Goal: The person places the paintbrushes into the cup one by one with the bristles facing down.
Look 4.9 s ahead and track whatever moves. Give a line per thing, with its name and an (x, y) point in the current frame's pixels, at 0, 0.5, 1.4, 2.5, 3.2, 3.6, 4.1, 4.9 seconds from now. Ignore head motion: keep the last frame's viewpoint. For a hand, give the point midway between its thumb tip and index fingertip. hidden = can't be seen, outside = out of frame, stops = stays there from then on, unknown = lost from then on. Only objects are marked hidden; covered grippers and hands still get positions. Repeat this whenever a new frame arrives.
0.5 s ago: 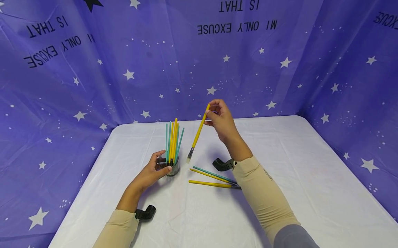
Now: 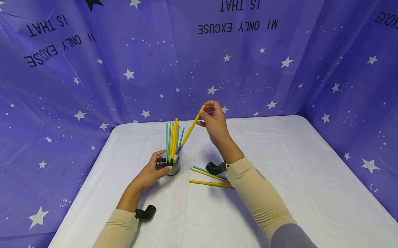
yellow flat paintbrush: (190, 132) (181, 144) (180, 148) stops
teal thin paintbrush: (216, 176) (216, 176) (216, 176) (216, 176) (216, 176) (216, 176) (215, 174) (217, 163)
right hand: (201, 109) (188, 121) (188, 126) (194, 163) (195, 169) (196, 169) (197, 166) (199, 147)

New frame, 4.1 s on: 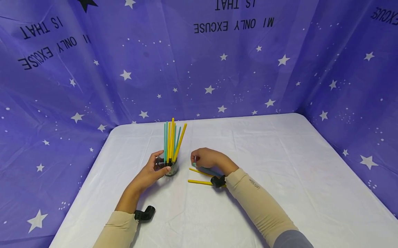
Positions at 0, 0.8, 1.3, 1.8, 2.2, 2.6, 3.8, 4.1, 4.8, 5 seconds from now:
teal thin paintbrush: (214, 174) (215, 162) (213, 156) (210, 152) (203, 146) (200, 141) (186, 140) (180, 147) (179, 151) (178, 151)
right hand: (195, 166) (197, 147) (203, 133) (206, 125) (208, 120) (209, 117) (196, 120) (188, 127) (185, 132) (188, 132)

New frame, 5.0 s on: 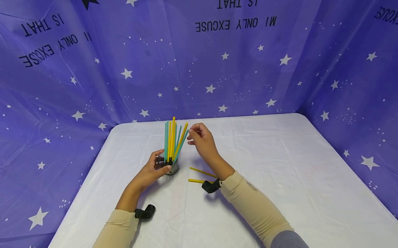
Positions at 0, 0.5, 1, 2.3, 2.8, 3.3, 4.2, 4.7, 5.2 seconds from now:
yellow thin paintbrush: (213, 176) (213, 176) (213, 176) (213, 176) (213, 176) (214, 175) (213, 174) (215, 169) (215, 164)
right hand: (189, 131) (190, 142) (191, 154) (195, 168) (194, 170) (194, 170) (195, 167) (197, 159) (198, 151)

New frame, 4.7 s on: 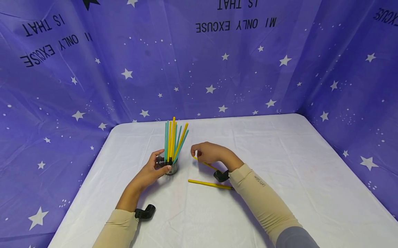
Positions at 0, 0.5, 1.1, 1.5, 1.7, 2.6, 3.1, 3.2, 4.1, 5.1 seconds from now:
yellow thin paintbrush: (215, 169) (215, 164) (214, 158) (209, 153) (205, 152) (191, 138) (184, 143) (182, 145) (178, 152) (177, 153)
right hand: (197, 159) (198, 151) (201, 139) (202, 132) (201, 129) (201, 119) (192, 128) (191, 131) (187, 141) (192, 173)

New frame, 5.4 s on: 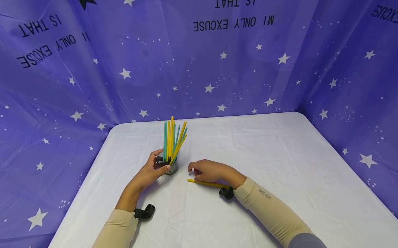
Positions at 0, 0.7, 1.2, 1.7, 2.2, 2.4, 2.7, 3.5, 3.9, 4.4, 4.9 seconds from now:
yellow flat paintbrush: (215, 185) (215, 185) (215, 186) (214, 185) (213, 180) (213, 178) (210, 173) (204, 161) (200, 155) (197, 146) (193, 138)
right hand: (192, 177) (192, 181) (191, 183) (192, 181) (191, 171) (191, 169) (190, 159) (195, 137) (199, 129) (203, 123) (205, 116)

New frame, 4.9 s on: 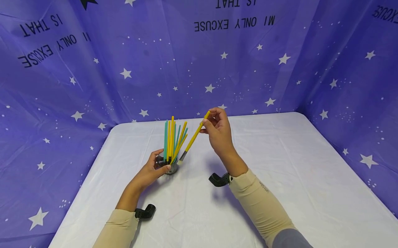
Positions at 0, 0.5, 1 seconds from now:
yellow flat paintbrush: (194, 138) (184, 140) (180, 147)
right hand: (206, 116) (196, 120) (189, 127)

